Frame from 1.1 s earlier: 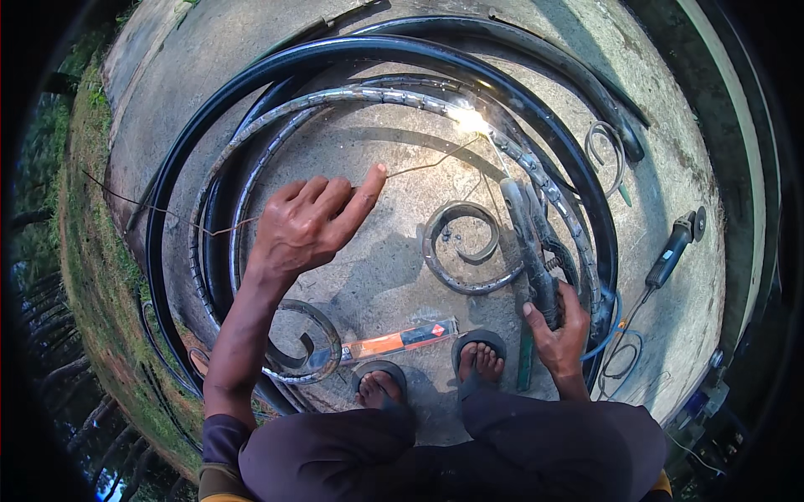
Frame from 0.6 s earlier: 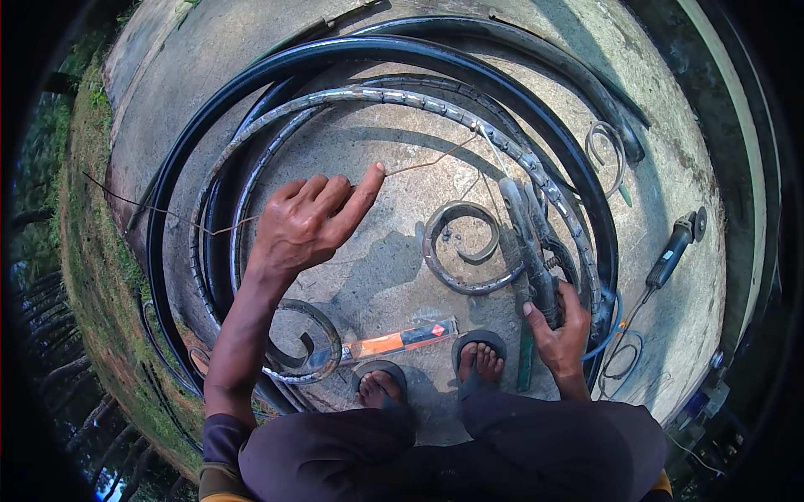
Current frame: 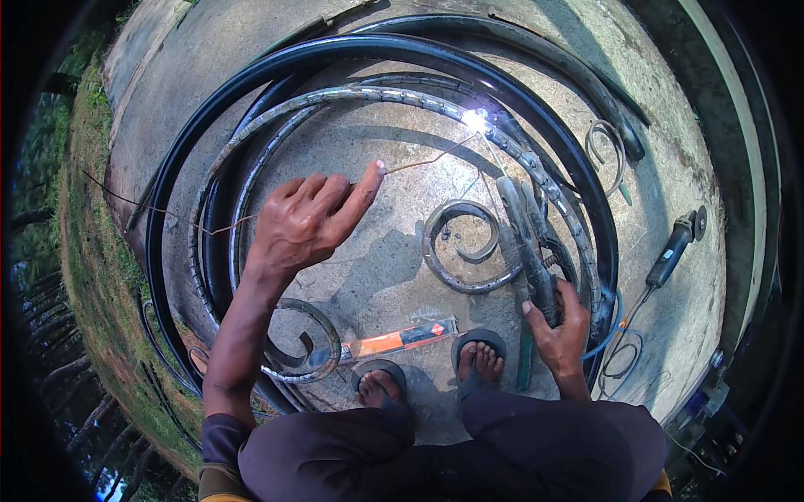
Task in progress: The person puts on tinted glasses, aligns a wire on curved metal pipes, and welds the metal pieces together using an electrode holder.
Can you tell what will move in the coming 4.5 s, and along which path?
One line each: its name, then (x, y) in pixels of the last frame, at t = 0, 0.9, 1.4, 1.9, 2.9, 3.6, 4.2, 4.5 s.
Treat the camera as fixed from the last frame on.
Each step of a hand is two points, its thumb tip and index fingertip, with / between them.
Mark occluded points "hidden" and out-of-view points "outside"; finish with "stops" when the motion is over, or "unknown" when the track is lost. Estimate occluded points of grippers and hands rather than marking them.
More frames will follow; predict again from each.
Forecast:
black electrode holder with welding rod: (530, 246) (528, 246) (520, 238) (516, 237) (514, 235) (363, 310) (312, 336) (352, 302)
thin bent metal wire: (387, 172) (384, 173) (366, 170) (371, 168) (367, 172) (204, 355) (258, 433) (258, 418)
left hand: (342, 196)/(386, 163) (340, 197)/(386, 163) (323, 197)/(365, 160) (332, 192)/(374, 157) (323, 194)/(362, 158) (214, 397)/(204, 376) (265, 450)/(252, 436) (267, 442)/(253, 428)
right hand: (527, 304)/(546, 281) (526, 302)/(544, 280) (521, 298)/(539, 276) (520, 295)/(538, 273) (518, 293)/(535, 270) (411, 390)/(408, 346) (365, 373)/(349, 342) (386, 353)/(388, 321)

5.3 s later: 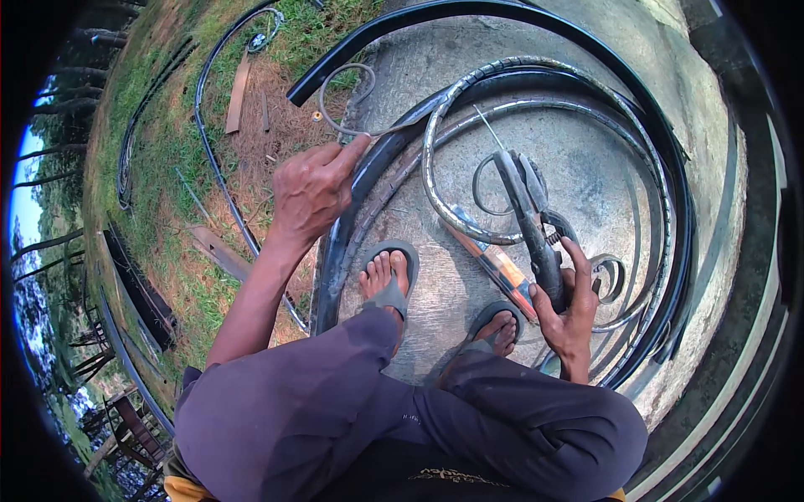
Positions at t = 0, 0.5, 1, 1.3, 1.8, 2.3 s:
black electrode holder with welding rod: (530, 223) (511, 188) (521, 172) stops
thin bent metal wire: (373, 137) (396, 118) (421, 101) (425, 99) (421, 97) (419, 97)
left hand: (349, 166)/(370, 140) (372, 137)/(395, 114) (394, 120)/(413, 98) (398, 117)/(417, 95) (393, 114)/(413, 93) (384, 119)/(415, 93)
right hand: (535, 288)/(565, 239) (513, 248)/(534, 200) (518, 226)/(543, 185) (519, 220)/(542, 180) (519, 216)/(541, 174) (520, 221)/(543, 183)

